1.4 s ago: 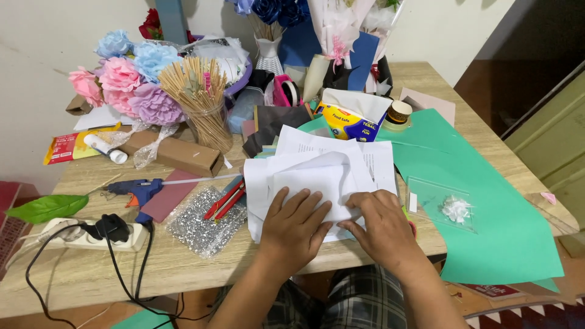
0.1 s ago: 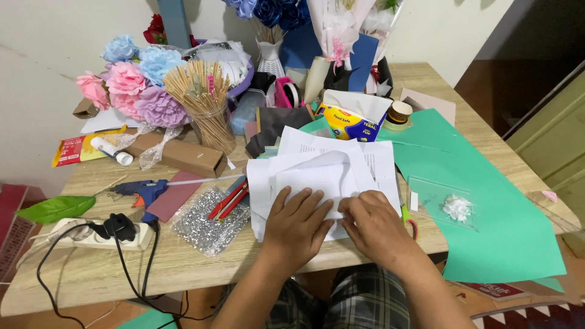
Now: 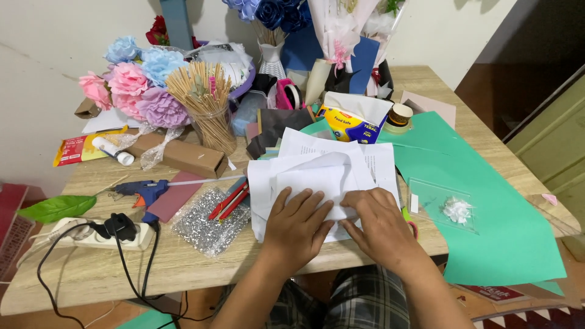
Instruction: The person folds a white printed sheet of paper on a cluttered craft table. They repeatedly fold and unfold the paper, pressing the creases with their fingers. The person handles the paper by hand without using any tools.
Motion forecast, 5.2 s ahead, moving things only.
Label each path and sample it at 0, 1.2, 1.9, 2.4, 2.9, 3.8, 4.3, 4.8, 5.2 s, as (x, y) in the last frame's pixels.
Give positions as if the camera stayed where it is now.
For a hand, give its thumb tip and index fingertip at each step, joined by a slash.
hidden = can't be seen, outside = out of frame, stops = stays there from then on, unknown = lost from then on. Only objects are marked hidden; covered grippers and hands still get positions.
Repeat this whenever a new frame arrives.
right hand: (342, 221)/(345, 204) (361, 210)/(362, 217) (356, 217)/(348, 204) (349, 222)/(343, 210) (358, 214)/(357, 210) (349, 209)/(354, 205) (357, 214)/(361, 213) (362, 223)/(368, 228) (361, 238)/(364, 233)

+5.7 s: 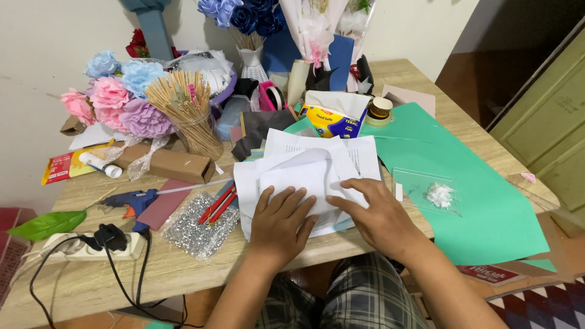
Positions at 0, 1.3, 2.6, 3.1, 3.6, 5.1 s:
right hand: (350, 205)/(334, 200) (344, 192)/(324, 191) (336, 222)/(338, 209) (336, 216)/(330, 191) (338, 212)/(337, 196) (343, 201)/(344, 201)

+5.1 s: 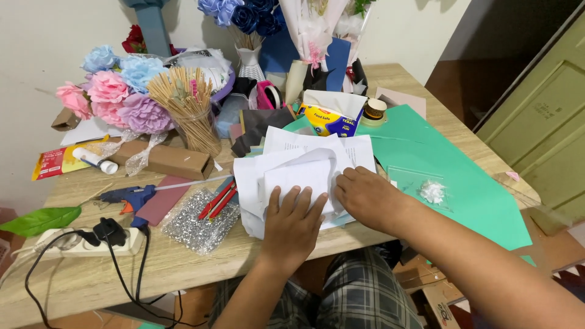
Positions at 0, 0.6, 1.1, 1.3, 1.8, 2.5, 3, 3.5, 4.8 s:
right hand: (344, 195)/(345, 195) (346, 196)/(341, 185) (349, 193)/(352, 194) (351, 199)/(359, 201) (352, 211)/(352, 210) (337, 229)/(345, 210) (333, 218)/(343, 199) (326, 206)/(338, 192) (347, 191)/(331, 194)

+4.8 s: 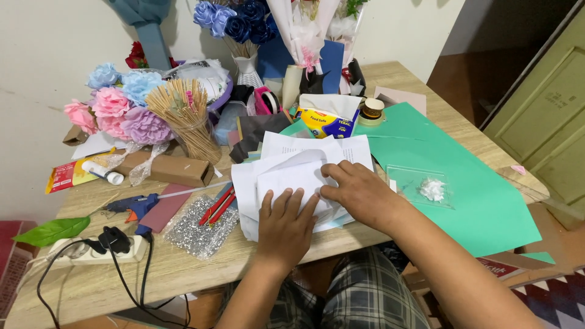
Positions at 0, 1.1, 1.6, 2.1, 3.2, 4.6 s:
white paper-wrapped box: (292, 187) (292, 188) (293, 187) (297, 186) (302, 193) (335, 194)
left hand: (315, 215)/(316, 196) (316, 216)/(314, 202) (315, 216)/(315, 198) (314, 213)/(316, 193) (278, 198)/(268, 185) (315, 203)/(262, 183)
right hand: (341, 192)/(325, 195) (337, 201)/(322, 203) (340, 202)/(326, 202) (340, 200)/(339, 176) (339, 190)/(350, 167) (374, 199)/(388, 182)

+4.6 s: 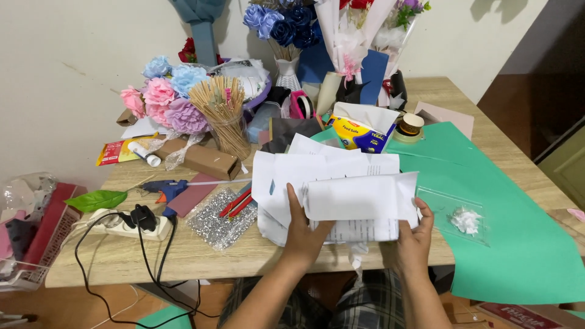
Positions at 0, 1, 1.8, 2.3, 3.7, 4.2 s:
white paper-wrapped box: (356, 206) (352, 213) (428, 167) (347, 193) (348, 205) (350, 203)
left hand: (334, 213)/(284, 184) (345, 244)/(299, 198) (315, 235)/(312, 216) (328, 229)/(307, 190) (377, 242)/(360, 220) (377, 240)/(360, 226)
right hand: (398, 218)/(416, 202) (374, 250)/(378, 186) (417, 209)/(466, 186) (341, 233)/(400, 208) (408, 221)/(394, 218) (409, 218)/(400, 218)

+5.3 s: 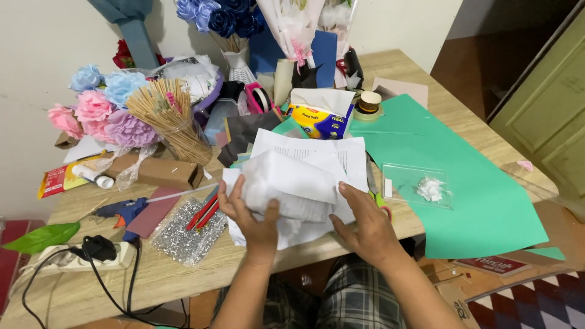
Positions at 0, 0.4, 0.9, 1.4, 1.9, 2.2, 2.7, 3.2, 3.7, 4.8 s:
white paper-wrapped box: (290, 187) (272, 194) (272, 189) (258, 191) (224, 192) (214, 196) (194, 190) (285, 188) (279, 186) (277, 191)
white paper sheet with slits: (297, 228) (313, 238) (305, 232) (307, 226) (300, 205) (294, 204) (292, 199) (321, 181) stops
left hand: (279, 200)/(244, 179) (227, 183)/(248, 186) (238, 187)/(237, 184) (214, 205)/(224, 193) (164, 214)/(182, 200) (154, 220)/(172, 201) (133, 239)/(152, 198) (232, 226)/(255, 206) (249, 227)/(259, 222) (293, 210)/(294, 183)
right hand: (332, 216)/(339, 188) (315, 218)/(329, 181) (319, 194)/(317, 176) (314, 174)/(320, 155) (292, 213)/(313, 176) (283, 222)/(300, 183) (291, 219)/(287, 207) (321, 221)/(343, 198) (320, 197)/(323, 184) (324, 197)/(321, 197)

